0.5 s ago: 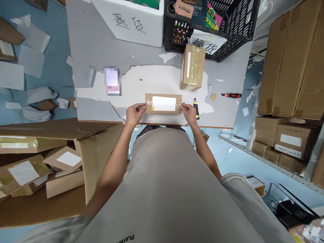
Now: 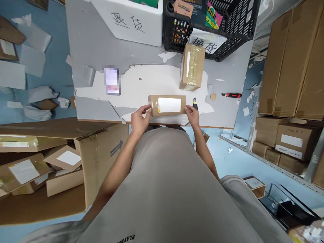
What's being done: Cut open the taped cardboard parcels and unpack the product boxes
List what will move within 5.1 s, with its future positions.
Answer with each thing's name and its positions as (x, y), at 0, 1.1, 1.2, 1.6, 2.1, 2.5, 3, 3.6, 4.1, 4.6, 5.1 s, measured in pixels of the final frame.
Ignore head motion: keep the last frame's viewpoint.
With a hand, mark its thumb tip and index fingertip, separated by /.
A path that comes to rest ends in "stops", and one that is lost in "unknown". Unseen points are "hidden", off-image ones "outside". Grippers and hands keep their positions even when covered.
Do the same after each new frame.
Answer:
long cardboard parcel with white label: (168, 105) (155, 102) (151, 102) (148, 102) (163, 104) (165, 110) (165, 105) stops
taller cardboard parcel with yellowish tape: (192, 67) (192, 67) (192, 67) (192, 67) (192, 67) (192, 67) (192, 67) (190, 68) (203, 68) stops
left hand: (150, 110)/(151, 106) (142, 107)/(139, 101) (134, 104)/(133, 102) (129, 100)/(129, 109) (149, 106)/(143, 104) (154, 118)/(145, 115) (153, 107)/(145, 103) (185, 85)/(179, 75) (202, 90)/(196, 78) (178, 97)/(168, 80) (156, 108)/(151, 96)
right hand: (184, 106)/(184, 107) (163, 112)/(166, 103) (153, 115)/(153, 105) (141, 116)/(137, 105) (177, 104)/(177, 106) (179, 117)/(181, 122) (179, 108)/(181, 113) (192, 82)/(196, 79) (207, 80)/(207, 77) (192, 109)/(198, 103) (192, 106)/(191, 99)

